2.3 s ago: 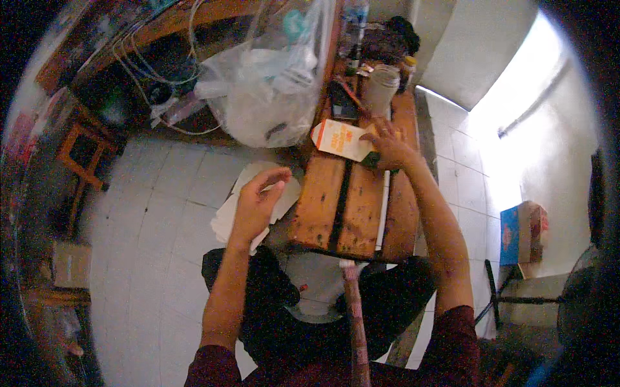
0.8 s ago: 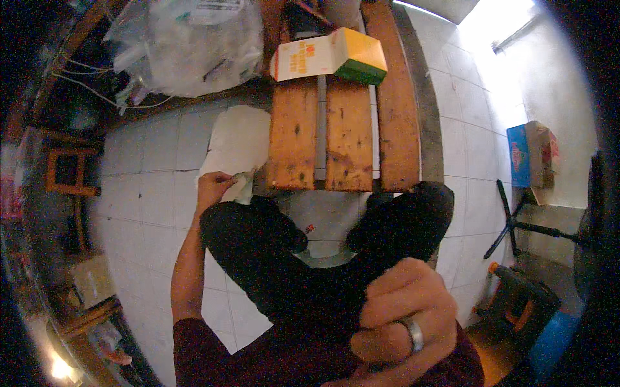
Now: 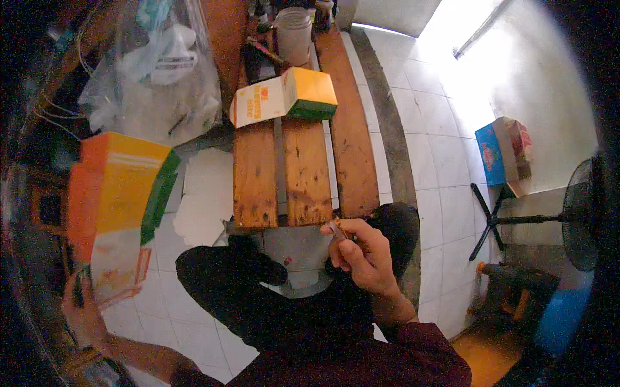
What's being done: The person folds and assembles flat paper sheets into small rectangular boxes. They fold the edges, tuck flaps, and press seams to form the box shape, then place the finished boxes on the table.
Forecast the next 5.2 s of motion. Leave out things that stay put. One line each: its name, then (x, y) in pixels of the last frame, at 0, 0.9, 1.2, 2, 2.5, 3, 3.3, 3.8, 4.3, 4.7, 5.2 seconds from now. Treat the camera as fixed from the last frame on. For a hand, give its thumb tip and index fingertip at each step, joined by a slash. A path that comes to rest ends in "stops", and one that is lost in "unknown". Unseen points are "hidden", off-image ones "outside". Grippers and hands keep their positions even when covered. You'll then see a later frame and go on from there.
orange, yellow and green paper box blank: (120, 213) (286, 171) (290, 173) (327, 217) (310, 211) (310, 218) stops
long brown and pink snack stick packet: (338, 232) (363, 348) (361, 373) (378, 324) hidden hidden hidden (316, 378) (305, 385) outside (291, 371)
left hand: (93, 269)/(87, 259) (228, 222)/(226, 216) (234, 227)/(232, 220) (260, 243)/(262, 236) (353, 374)/(362, 367) (333, 383)/(335, 374) (332, 385)/(325, 360) (315, 386)/(311, 352) (316, 377)/(326, 352) (304, 375)/(307, 361) (309, 354)/(298, 340)
right hand: (342, 245)/(331, 240) (349, 325)/(342, 320) (348, 353)/(344, 351) (393, 198)/(399, 177) (386, 185)/(390, 179) (384, 185)/(387, 176) (384, 185)/(387, 175) (381, 185)/(382, 178) stops

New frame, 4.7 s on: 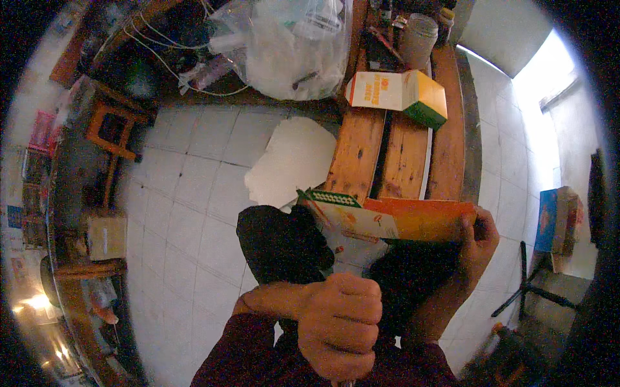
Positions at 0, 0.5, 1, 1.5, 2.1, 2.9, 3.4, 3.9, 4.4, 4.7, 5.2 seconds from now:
orange, yellow and green paper box blank: (392, 220) (389, 219) (387, 224) (392, 226) (403, 215) (399, 218) (400, 189) (426, 156) (428, 195) (429, 178) (419, 173)
long brown and pink snack stick packet: (345, 383) (347, 358) (350, 355) (342, 225) (388, 333) (376, 351) (392, 321) stops
left hand: (359, 368)/(369, 356) (373, 349)/(370, 334) (366, 350)/(365, 334) (351, 245)/(363, 244) (392, 320)/(400, 301) (404, 304)/(418, 281) (366, 208)/(360, 197) (348, 196)/(345, 171) (374, 214)/(370, 206) (379, 219)/(377, 211) (389, 212)/(382, 205)
right hand: (463, 216)/(466, 212) (459, 215)/(462, 212) (458, 219)/(461, 215) (458, 218)/(462, 215) (467, 208)/(470, 203) (455, 220)/(459, 209) (370, 234)/(383, 209) (396, 238)/(393, 218) (413, 224)/(419, 219) (422, 229)/(428, 224) (405, 220)/(415, 216)

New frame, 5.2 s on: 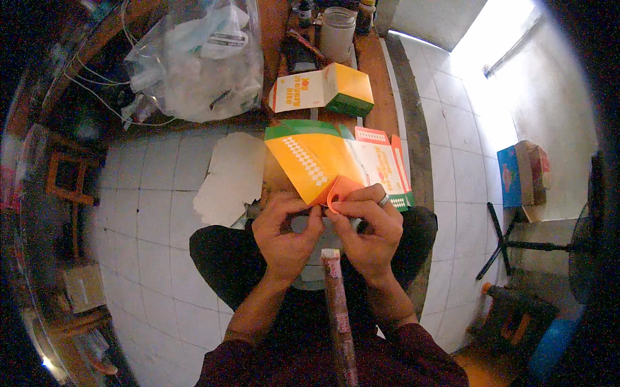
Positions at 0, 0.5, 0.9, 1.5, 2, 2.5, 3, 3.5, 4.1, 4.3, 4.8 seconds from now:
orange, yellow and green paper box blank: (337, 163) (330, 158) (328, 152) (348, 162) (349, 175) (330, 170) (328, 179) (266, 189) (265, 236) (241, 242) (244, 233)
left hand: (316, 208)/(306, 204) (326, 210)/(319, 203) (294, 220)/(288, 211) (296, 185)/(291, 172) (316, 194)/(309, 176) (324, 222)/(332, 201) (327, 241)/(330, 222) (308, 285)/(305, 263) (263, 235)/(267, 222) (277, 249)/(261, 229) (289, 249)/(279, 235)
right hand: (333, 213)/(341, 207) (340, 208)/(346, 203) (361, 212)/(367, 185) (365, 178)/(363, 164) (346, 198)/(343, 200) (350, 210)/(348, 216) (352, 211)/(356, 197) (312, 251)/(312, 240) (318, 255)/(307, 248) (323, 244)/(318, 239) (318, 239)/(324, 236)

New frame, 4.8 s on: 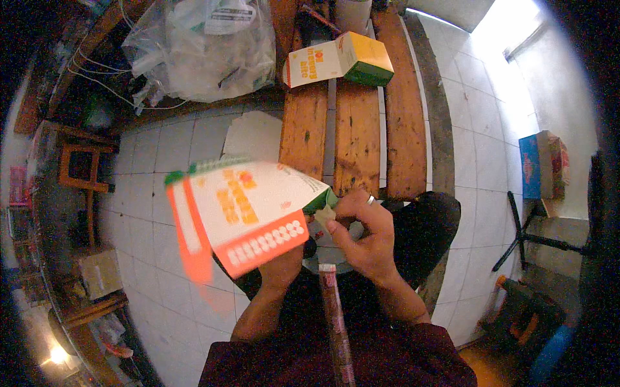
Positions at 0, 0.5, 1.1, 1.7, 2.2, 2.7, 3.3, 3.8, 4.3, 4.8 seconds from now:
orange, yellow and green paper box blank: (254, 215) (253, 211) (276, 181) (306, 229) (336, 235) (339, 233) (282, 208) (288, 213) (368, 152) (378, 167)
left hand: (303, 231)/(292, 216) (317, 234)/(302, 217) (269, 237)/(242, 208) (257, 221)/(235, 187) (327, 226)/(324, 216) (336, 232)/(333, 225) (344, 235)/(339, 233) (360, 253)/(357, 219) (324, 186)/(326, 176) (339, 188)/(333, 165)
right hand: (332, 223)/(339, 220) (327, 222)/(335, 221) (353, 174)/(355, 139) (341, 236)/(341, 209) (361, 242)/(361, 233) (362, 233)/(360, 238) (367, 235)/(368, 235) (366, 244)/(360, 217) (411, 161)/(414, 138) (366, 199)/(365, 200)

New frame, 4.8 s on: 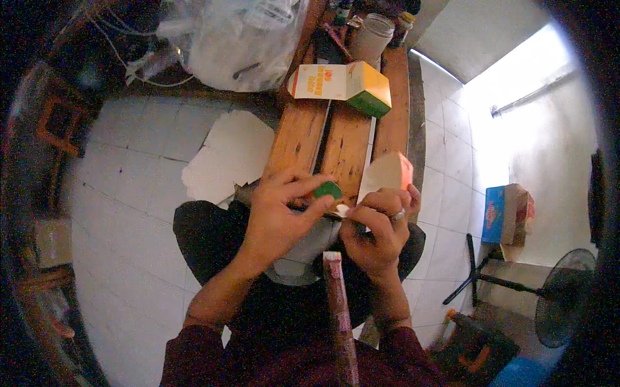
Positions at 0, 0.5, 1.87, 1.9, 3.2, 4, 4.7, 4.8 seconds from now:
orange, yellow and green paper box blank: (368, 189) (355, 180) (287, 195) (286, 197) (312, 211) (301, 236) (301, 227) (317, 228)
left hand: (328, 201)/(327, 179) (328, 224)/(346, 211) (290, 204)/(268, 159) (287, 203)/(267, 160) (310, 213)/(308, 201) (307, 225)/(307, 212) (308, 224)/(309, 199) (283, 216)/(283, 189)
right hand: (351, 215)/(354, 215) (353, 223)/(353, 228) (288, 227)/(292, 206) (288, 229)/(293, 208) (324, 217)/(330, 215) (320, 227)/(324, 221) (316, 214)/(320, 204) (329, 207)/(331, 199)

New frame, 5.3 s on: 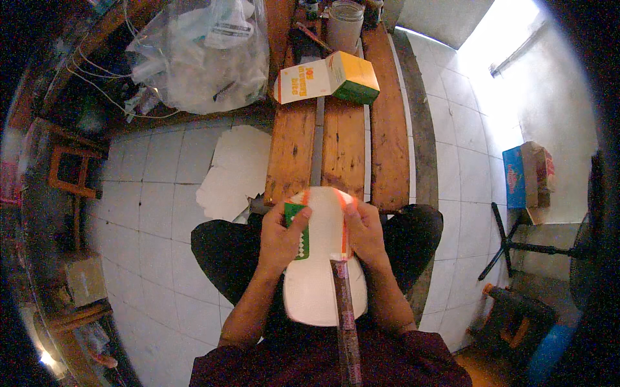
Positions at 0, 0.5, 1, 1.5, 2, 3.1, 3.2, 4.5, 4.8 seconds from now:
orange, yellow and green paper box blank: (323, 256) (301, 239) (313, 217) (332, 53) (317, 88) (329, 95) stops
orange, yellow and green paper box blank: (234, 171) (234, 171) (234, 171) (234, 171) (234, 171) (242, 165) (242, 162) (347, 181) (494, 133)
left hand: (304, 203)/(305, 201) (278, 204)/(286, 207) (281, 211)/(288, 206) (256, 45)/(287, 38) (286, 104)/(269, 88) (237, 202)/(231, 197) (236, 198)/(228, 195) (261, 243)/(258, 231) (287, 212)/(267, 174)
right hand: (342, 201)/(331, 210) (331, 214)/(322, 211) (340, 216)/(325, 216) (365, 107)/(379, 54) (347, 103)/(329, 72) (405, 172)/(408, 148) (405, 173)/(407, 150) (397, 177)/(403, 153) (504, 200)/(515, 184)

